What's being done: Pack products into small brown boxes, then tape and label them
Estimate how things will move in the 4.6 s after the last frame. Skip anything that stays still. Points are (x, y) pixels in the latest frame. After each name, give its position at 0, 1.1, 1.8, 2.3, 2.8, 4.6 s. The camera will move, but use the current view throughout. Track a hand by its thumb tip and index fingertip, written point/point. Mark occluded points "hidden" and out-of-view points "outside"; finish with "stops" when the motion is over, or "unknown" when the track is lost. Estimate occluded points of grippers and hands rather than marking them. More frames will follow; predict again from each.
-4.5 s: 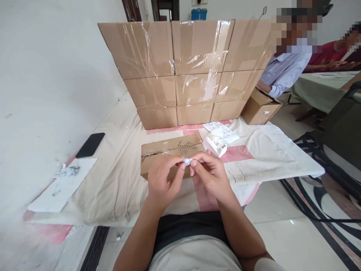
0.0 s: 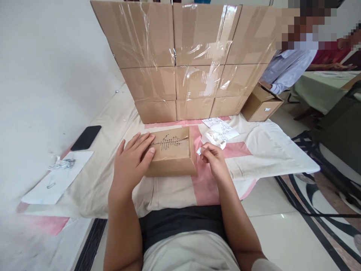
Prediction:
small brown cardboard box: (165, 153) (165, 153) (163, 155) (166, 158) (171, 162) (260, 114)
small white label sticker: (200, 151) (191, 151) (190, 154) hidden hidden hidden
left hand: (151, 148)/(155, 137) (148, 148)/(153, 136) (147, 148)/(152, 137) (156, 152)/(160, 140) (162, 154)/(165, 144) (124, 109)/(121, 105)
right hand: (202, 149)/(204, 156) (190, 150)/(197, 150) (189, 159)/(196, 152) (183, 186)/(197, 139) (189, 187)/(205, 143) (269, 118)/(312, 104)

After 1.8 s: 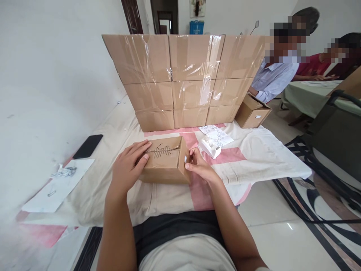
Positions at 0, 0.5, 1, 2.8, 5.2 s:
small brown cardboard box: (161, 160) (163, 162) (166, 167) (240, 118) hidden
left hand: (145, 153)/(151, 143) (153, 157)/(158, 146) (159, 159)/(162, 150) (125, 118)/(123, 115) unknown
right hand: (184, 163)/(192, 157) (179, 189)/(192, 144) (184, 190)/(200, 149) (258, 125)/(293, 111) unknown

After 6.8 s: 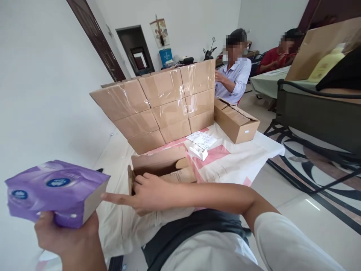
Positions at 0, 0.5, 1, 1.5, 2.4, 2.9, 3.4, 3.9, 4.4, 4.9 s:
small brown cardboard box: (162, 175) (164, 188) (157, 215) (163, 217) (164, 200) (165, 187) (164, 183) (167, 181) (170, 178) (168, 176)
purple tissue pack: (58, 193) (88, 181) (120, 181) (142, 171) (146, 192) (158, 185) (165, 181) (165, 181) hidden hidden
left hand: (59, 201)/(56, 180) (101, 185)/(51, 181) (137, 184)/(94, 193) (154, 204)/(111, 185) (142, 187)/(143, 169) (150, 173)/(148, 156) (112, 188)/(124, 180) (143, 184)/(133, 167) (171, 186)/(169, 172) (168, 184)/(167, 171)
right hand: (132, 203)/(102, 196) (132, 214)/(123, 213) (137, 206)/(136, 163) (144, 190)/(144, 147) (160, 210)/(144, 168) (163, 190)/(162, 178) (183, 151)/(182, 156) (184, 162)/(183, 150) (189, 154)/(183, 158) (200, 145)/(201, 150)

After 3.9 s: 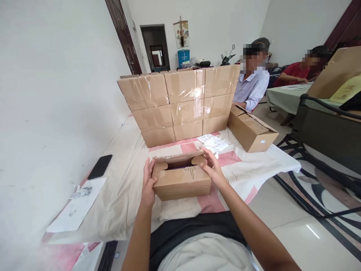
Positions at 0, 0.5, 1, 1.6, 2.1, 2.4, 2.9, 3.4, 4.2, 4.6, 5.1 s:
small brown cardboard box: (180, 177) (184, 175) (181, 172) (181, 173) (181, 172) (181, 171) (180, 171) (181, 172) (181, 171) (181, 171) (181, 167)
strip of clear tape: hidden hidden hidden hidden hidden hidden hidden hidden (216, 156) (215, 157) (190, 171)
left hand: (155, 176)/(147, 159) (183, 183)/(182, 169) (180, 180)/(180, 167) (180, 182)/(180, 168) (180, 180)/(179, 168) (180, 180)/(179, 167) (180, 180)/(179, 167) (179, 179)/(178, 167) (180, 179)/(179, 167) (179, 177)/(178, 165) (179, 179)/(179, 172)
right hand: (200, 162)/(199, 150) (205, 155)/(197, 158) (212, 148)/(213, 153) (207, 152)/(211, 151) (209, 151)/(216, 151) (209, 150)/(222, 154) (211, 154)/(222, 157) (213, 154)/(222, 160) (214, 155)/(222, 161) (214, 153)/(224, 163) (194, 183)/(196, 189)

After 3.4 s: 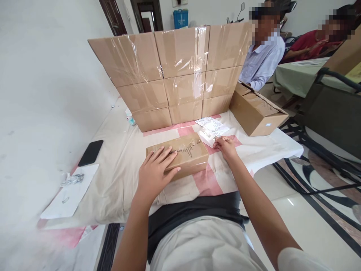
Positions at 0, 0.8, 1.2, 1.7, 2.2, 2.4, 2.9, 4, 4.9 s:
small brown cardboard box: (257, 111) (257, 111) (257, 111) (257, 111) (257, 111) (257, 111) (257, 111) (257, 111) (245, 99)
strip of clear tape: hidden (217, 141) (217, 141) (189, 160) (183, 175) (182, 175) (180, 176) (128, 186) (123, 176)
left hand: (177, 166)/(175, 153) (177, 166)/(176, 153) (176, 164)/(175, 151) (175, 168)/(175, 161) (181, 173)/(180, 178) (180, 173)/(180, 179) (177, 176)/(173, 178) (127, 186)/(130, 191) (118, 173)/(119, 177)
right hand: (214, 138)/(223, 145) (214, 139)/(223, 146) (216, 137)/(225, 148) (194, 173)/(196, 180) (184, 181)/(182, 189) (184, 182)/(187, 189) (178, 179)/(185, 188) (201, 165)/(210, 176) (224, 108)/(238, 95)

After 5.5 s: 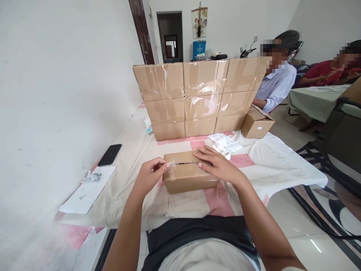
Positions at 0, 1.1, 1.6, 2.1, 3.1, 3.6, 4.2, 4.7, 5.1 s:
strip of clear tape: (169, 164) (174, 163) (174, 161) (174, 161) (173, 158) stops
left hand: (168, 164)/(166, 170) (173, 165)/(170, 161) (174, 166)/(174, 158) (174, 160)/(173, 159) (175, 154)/(173, 160) stops
right hand: (199, 164)/(194, 153) (199, 165)/(195, 154) (199, 165)/(195, 154) (199, 165)/(195, 160) (182, 168)/(175, 171) stops

